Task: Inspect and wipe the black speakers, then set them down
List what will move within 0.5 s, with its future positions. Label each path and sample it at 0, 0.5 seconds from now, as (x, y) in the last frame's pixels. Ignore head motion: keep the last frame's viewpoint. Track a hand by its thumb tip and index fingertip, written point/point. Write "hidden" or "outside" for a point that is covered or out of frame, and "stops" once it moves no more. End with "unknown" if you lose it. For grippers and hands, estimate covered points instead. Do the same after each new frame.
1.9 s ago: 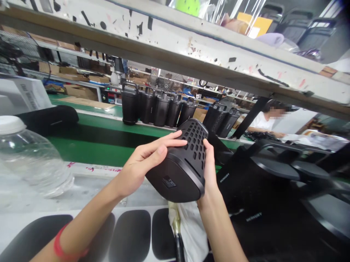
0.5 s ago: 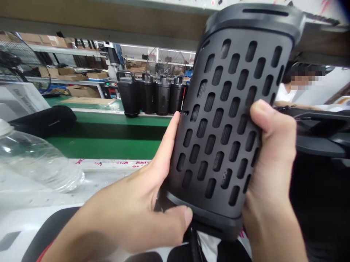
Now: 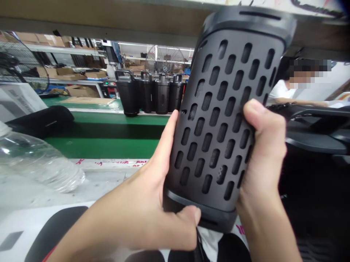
black speaker with handle: (224, 120) (211, 129)
left hand: (203, 213)/(185, 109) (194, 200)/(175, 116)
right hand: (239, 102)/(225, 100) (228, 107)/(215, 108)

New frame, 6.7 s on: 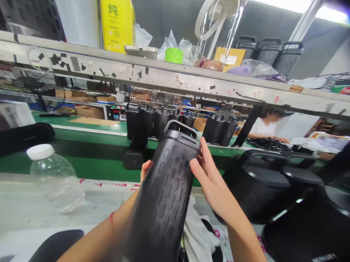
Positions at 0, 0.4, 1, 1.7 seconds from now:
black speaker with handle: (164, 196) (168, 178) (171, 189) (187, 184)
left hand: (160, 160)/(187, 166) (168, 166)/(170, 147) (168, 152)/(163, 149) (181, 164)/(183, 160)
right hand: (191, 158)/(202, 140) (173, 162)/(190, 144) (170, 158)/(194, 149) (198, 148)/(187, 145)

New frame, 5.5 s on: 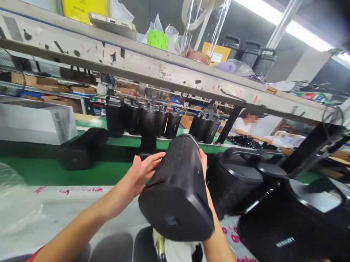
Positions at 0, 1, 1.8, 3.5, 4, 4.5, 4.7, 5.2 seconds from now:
black speaker with handle: (178, 189) (176, 189) (175, 192) (166, 187) (177, 151) (186, 154) (191, 156) (191, 156)
black speaker with handle: (234, 183) (234, 183) (234, 183) (234, 183) (234, 183) (227, 184) (222, 185) (191, 210)
left hand: (138, 152)/(166, 155) (176, 202)/(172, 157) (167, 199)/(170, 158) (155, 184)/(153, 161) (178, 148)/(170, 144) unknown
right hand: (197, 150)/(188, 150) (199, 147)/(194, 143) (195, 145)/(190, 144) (173, 159)/(182, 135) (280, 152)/(266, 161) (222, 150)/(232, 171) (223, 150)/(232, 169) (227, 144)/(218, 152)

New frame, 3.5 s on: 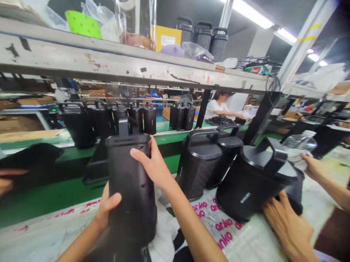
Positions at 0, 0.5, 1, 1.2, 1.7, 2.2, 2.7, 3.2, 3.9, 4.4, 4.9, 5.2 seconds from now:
black speaker with handle: (131, 189) (154, 147) (160, 148) (163, 149) (163, 149) hidden hidden hidden hidden hidden hidden hidden
black speaker with handle: (197, 167) (197, 167) (192, 168) (190, 170) (148, 208) (125, 188) (124, 184) (135, 182) (137, 184) (139, 179) (141, 176) (143, 176)
left hand: (120, 190)/(122, 165) (153, 144)/(145, 142) unknown
right hand: (122, 162)/(142, 132) (221, 128)/(215, 139) (182, 138)/(193, 155) (185, 137)/(193, 154) (171, 133)/(166, 142) unknown

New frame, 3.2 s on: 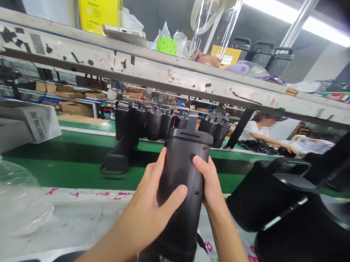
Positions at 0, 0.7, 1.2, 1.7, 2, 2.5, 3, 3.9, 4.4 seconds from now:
black speaker with handle: (182, 191) (184, 194) (186, 189) (188, 186) (190, 187) (190, 185) (192, 186) (172, 207) (163, 199)
left hand: (180, 179)/(163, 150) (179, 174)/(175, 153) (193, 204)/(175, 155) (190, 197)/(175, 152) (193, 203)/(177, 153) (192, 208)/(179, 153) (192, 211)/(180, 154) (182, 176)/(166, 152) (178, 181)/(176, 147)
right hand: (192, 153)/(190, 146) (210, 148)/(186, 154) (202, 151)/(193, 145) (202, 151)/(195, 145) (204, 151)/(195, 146) (204, 153)/(196, 147) (205, 154)/(198, 146) (195, 152)/(175, 154) (170, 192)/(200, 146)

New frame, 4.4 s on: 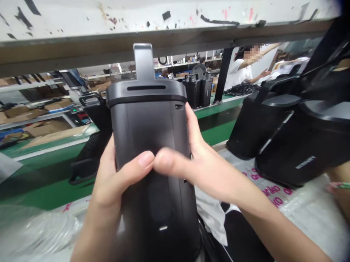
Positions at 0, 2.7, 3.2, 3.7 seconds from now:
black speaker with handle: (154, 171) outside stops
clear plastic bottle with white cap: (36, 233) (36, 233) (98, 229) (155, 226)
white wiping cloth: (211, 215) hidden outside (250, 255)
left hand: (162, 146)/(152, 114) (59, 249)/(29, 237) unknown

